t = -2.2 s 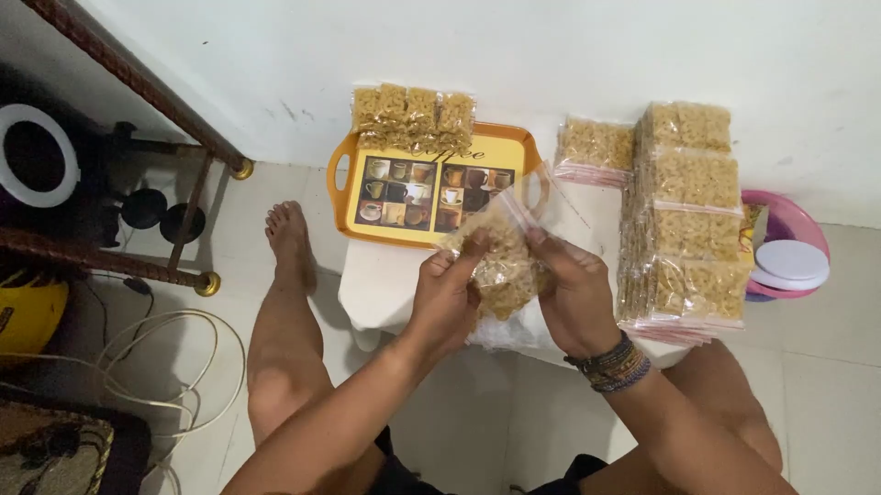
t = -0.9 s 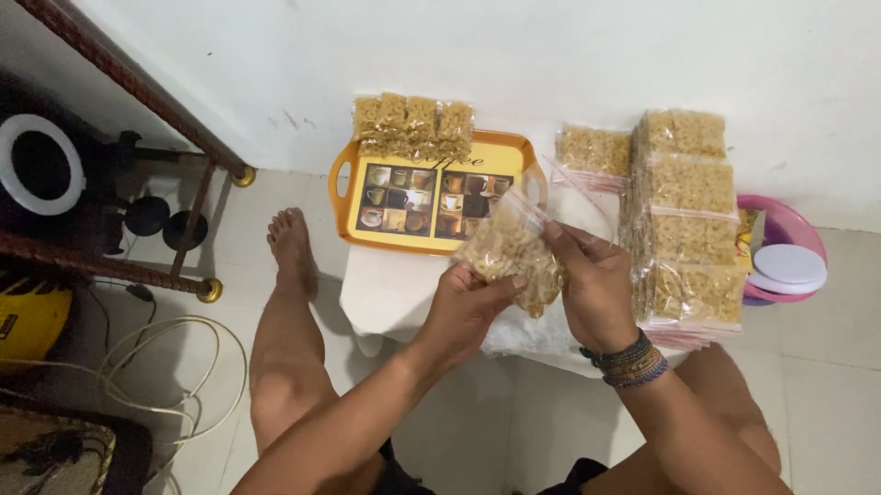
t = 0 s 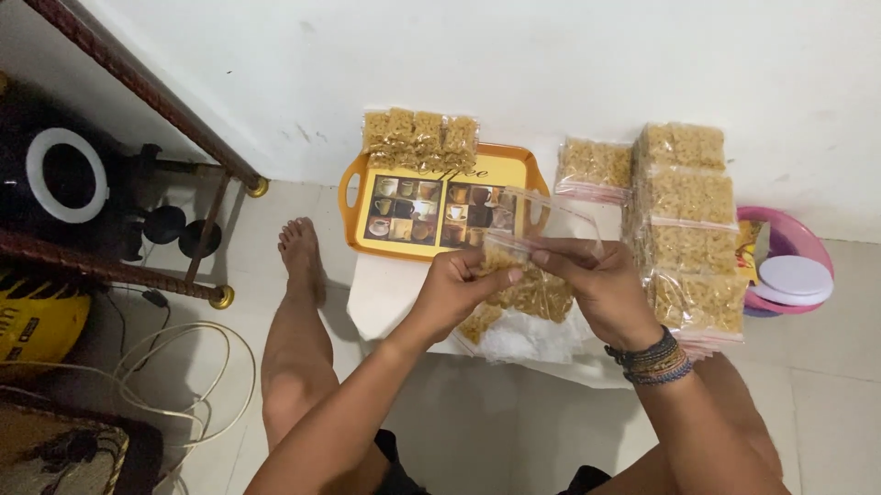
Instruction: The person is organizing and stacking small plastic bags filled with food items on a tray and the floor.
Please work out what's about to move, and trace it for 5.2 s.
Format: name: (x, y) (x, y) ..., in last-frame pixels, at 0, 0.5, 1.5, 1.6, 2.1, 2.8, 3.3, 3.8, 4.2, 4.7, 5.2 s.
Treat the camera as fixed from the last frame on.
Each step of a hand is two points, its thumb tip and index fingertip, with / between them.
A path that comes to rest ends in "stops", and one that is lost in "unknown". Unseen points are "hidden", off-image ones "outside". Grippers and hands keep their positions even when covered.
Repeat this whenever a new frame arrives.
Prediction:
filled clear zip bag of snack packets: (529, 278) (528, 276) (512, 268) (513, 268) (517, 270) (515, 280) (519, 288) stops
left hand: (526, 277)/(492, 289) (511, 254)/(486, 283) (492, 244)/(491, 246) (494, 245)/(491, 249) (491, 257)/(486, 259) (479, 251)/(479, 235) (459, 244)/(472, 229) (453, 256)/(468, 246) (455, 254)/(466, 248) (466, 256)/(472, 240) (485, 248)/(493, 224)
right hand: (535, 260)/(537, 243) (534, 260)/(535, 241) (555, 246)/(552, 228) (556, 245)/(553, 230) (545, 254)/(547, 244) (565, 249)/(556, 229) (585, 251)/(564, 240) (590, 257)/(573, 257) (588, 265)/(578, 267) (561, 274)/(574, 270) (560, 272)/(557, 257)

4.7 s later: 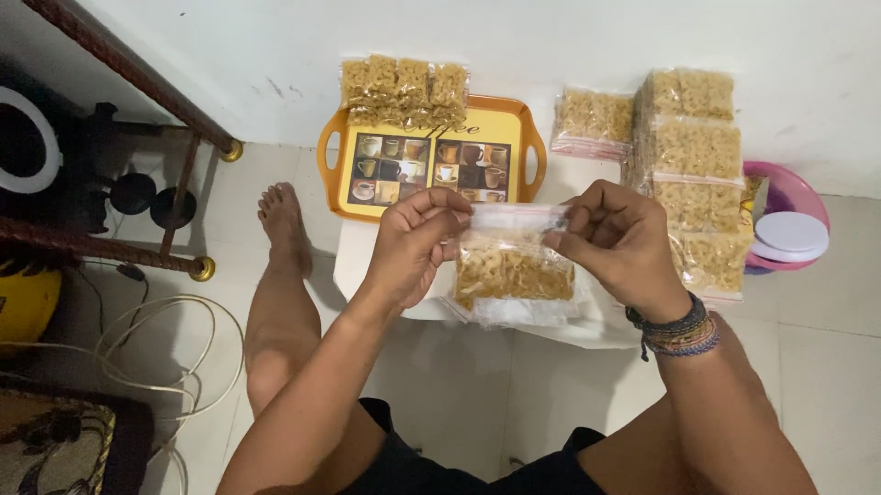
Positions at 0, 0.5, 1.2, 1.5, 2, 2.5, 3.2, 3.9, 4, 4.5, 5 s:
filled clear zip bag of snack packets: (515, 263) (517, 256) (525, 227) (525, 203) (513, 201) (499, 228) (502, 240) (508, 228) (508, 222) stops
left hand: (459, 223)/(465, 206) (479, 215)/(487, 188) (504, 250)/(531, 246) (484, 227)/(507, 208) (488, 223)/(483, 195) (495, 241)/(479, 216) (491, 244)/(481, 226) (497, 245)/(484, 223) (483, 242)/(477, 218) (491, 235)/(484, 212) (501, 254)/(484, 219)
right hand: (561, 240)/(576, 236) (561, 238)/(557, 222) (568, 201)/(560, 233) (572, 203)/(558, 208) (545, 205)/(540, 207) (529, 232)/(556, 248) (532, 230)/(536, 220) (526, 237)/(562, 247) (523, 235)/(557, 245) (519, 240)/(534, 241) (515, 243)/(549, 243)

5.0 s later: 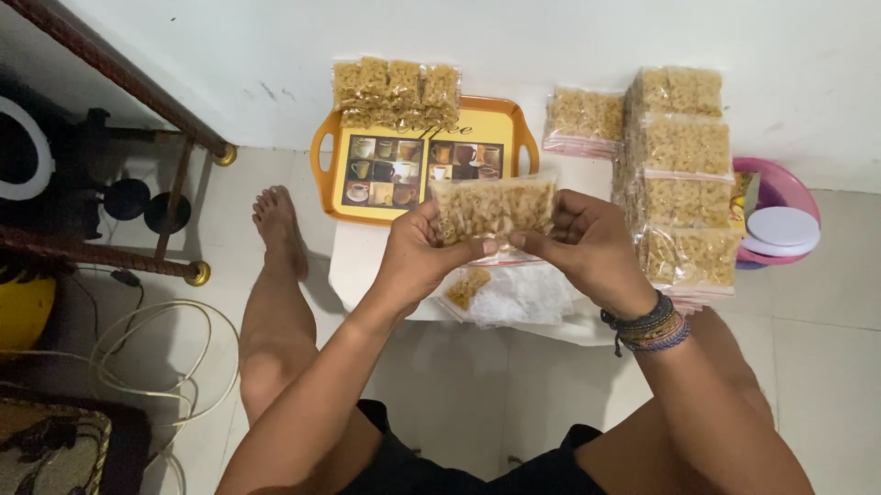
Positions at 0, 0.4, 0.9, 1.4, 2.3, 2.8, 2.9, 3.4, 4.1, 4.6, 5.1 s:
filled clear zip bag of snack packets: (494, 216) (490, 214) (491, 218) (489, 215) (496, 223) (505, 222) (503, 221) (552, 208) (705, 192) (702, 195) (693, 194)
left hand: (494, 248)/(477, 214) (491, 244)/(473, 211) (491, 243)/(474, 215) (488, 240)/(471, 211) (483, 231)/(478, 212) (489, 238)/(485, 210) (485, 238)/(479, 207) (472, 227)/(466, 193) (473, 225)/(469, 198) stops
right hand: (507, 237)/(541, 236) (511, 233)/(539, 236) (514, 242)/(526, 224) (529, 236)/(538, 231) (521, 221)/(529, 210) (533, 215)/(536, 200) (532, 217)/(534, 201) (573, 210)/(584, 197) (734, 192)/(745, 177) (733, 196)/(748, 169) (693, 172)/(752, 132)

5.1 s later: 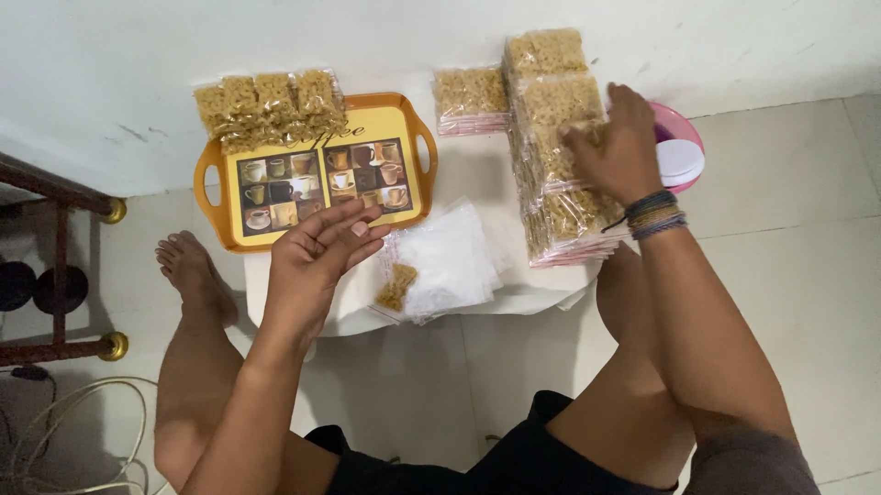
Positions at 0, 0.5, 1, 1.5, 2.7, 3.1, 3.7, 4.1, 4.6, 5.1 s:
clear plastic zip bag: hidden hidden hidden (444, 262) (420, 254) (383, 200) (346, 157) (348, 189) (134, 161) (134, 168)
small yellow snack packets: (317, 91) (317, 91) (317, 91) (317, 91) (317, 91) (317, 91) (317, 91) (317, 91) (343, 104) (372, 118)
left hand: (358, 234)/(360, 208) (351, 230)/(353, 205) (353, 227)/(352, 203) (351, 226)/(350, 203) (427, 283)/(381, 186) (379, 227)/(376, 225) (342, 212)/(327, 196) (357, 237)/(359, 224) (164, 199)/(160, 190) (159, 204)/(157, 203)
right hand: (572, 134)/(612, 87) (536, 152)/(558, 102) (458, 252)/(456, 219) (461, 255)/(454, 227) (441, 218)/(431, 208) (440, 209)/(435, 169) (425, 208)/(436, 192) (426, 178)/(430, 181) (300, 106)/(290, 72) (330, 100)/(347, 97)

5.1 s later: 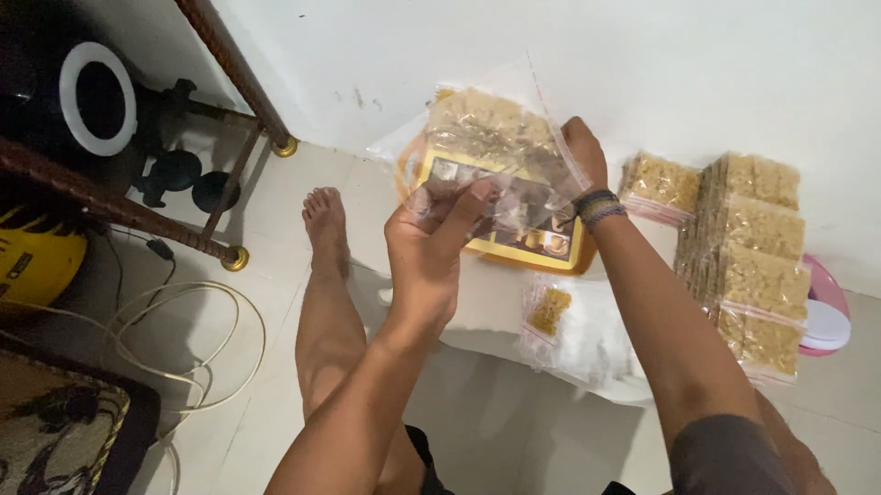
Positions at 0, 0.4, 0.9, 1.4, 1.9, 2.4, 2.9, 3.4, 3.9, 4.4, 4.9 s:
clear plastic zip bag: (482, 158) (508, 172) (572, 229) (585, 240) (588, 238) (590, 241) (591, 253) (604, 271) (609, 275) (612, 280) (615, 296)
small yellow snack packets: (589, 174) (609, 194) (687, 254) (692, 262) (687, 261) (667, 269) (639, 280) (616, 290) (606, 289) (603, 300) (601, 322)
left hand: (482, 192)/(474, 189) (514, 205)/(505, 195) (576, 269)/(565, 241) (574, 275)/(568, 252) (572, 270)/(565, 250) (575, 274)/(569, 250) (576, 281)/(571, 256) (593, 294)/(576, 265) (604, 285)/(596, 283) (592, 275)/(594, 284) (596, 272)/(606, 273)
right hand: (547, 142)/(562, 146) (604, 191)/(613, 194) (680, 261)/(700, 252) (702, 248)/(702, 245) (677, 268)/(678, 239) (661, 270)/(658, 262) (646, 283)/(645, 257) (648, 305)/(623, 268) (633, 331)/(611, 264) (627, 318)/(620, 281) (629, 308)/(612, 299)

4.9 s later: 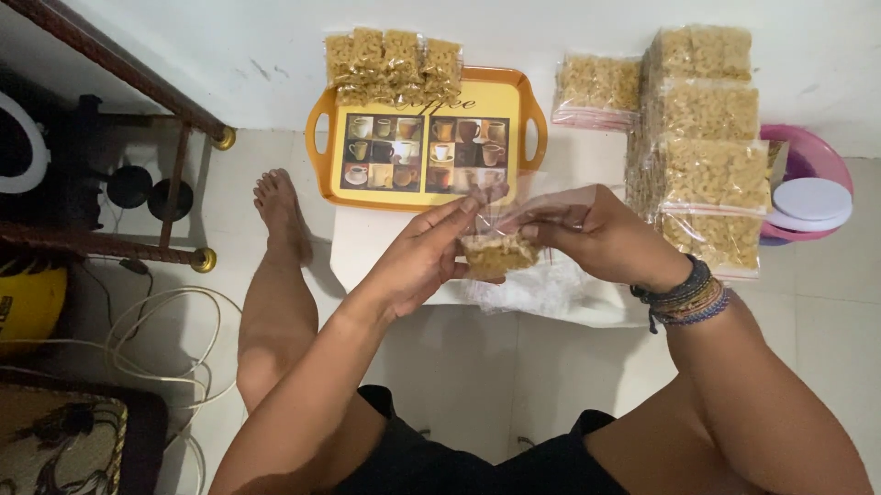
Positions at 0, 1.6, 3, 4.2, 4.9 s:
clear plastic zip bag: (512, 223) (309, 81) (440, 136) (452, 146) (458, 150)
small yellow snack packets: (498, 254) (322, 144) (422, 185) (437, 196) (444, 198)
small yellow snack packets: (442, 62) hidden (579, 157) (588, 159) (589, 163)
left hand: (476, 202)/(505, 200) (323, 150)/(323, 134) (435, 193)/(423, 167) (449, 204)/(438, 177) (454, 209)/(443, 179)
right hand: (527, 232)/(511, 227) (461, 58)/(446, 36) (580, 160)/(584, 144) (574, 159)/(587, 140) (586, 159)/(576, 133)

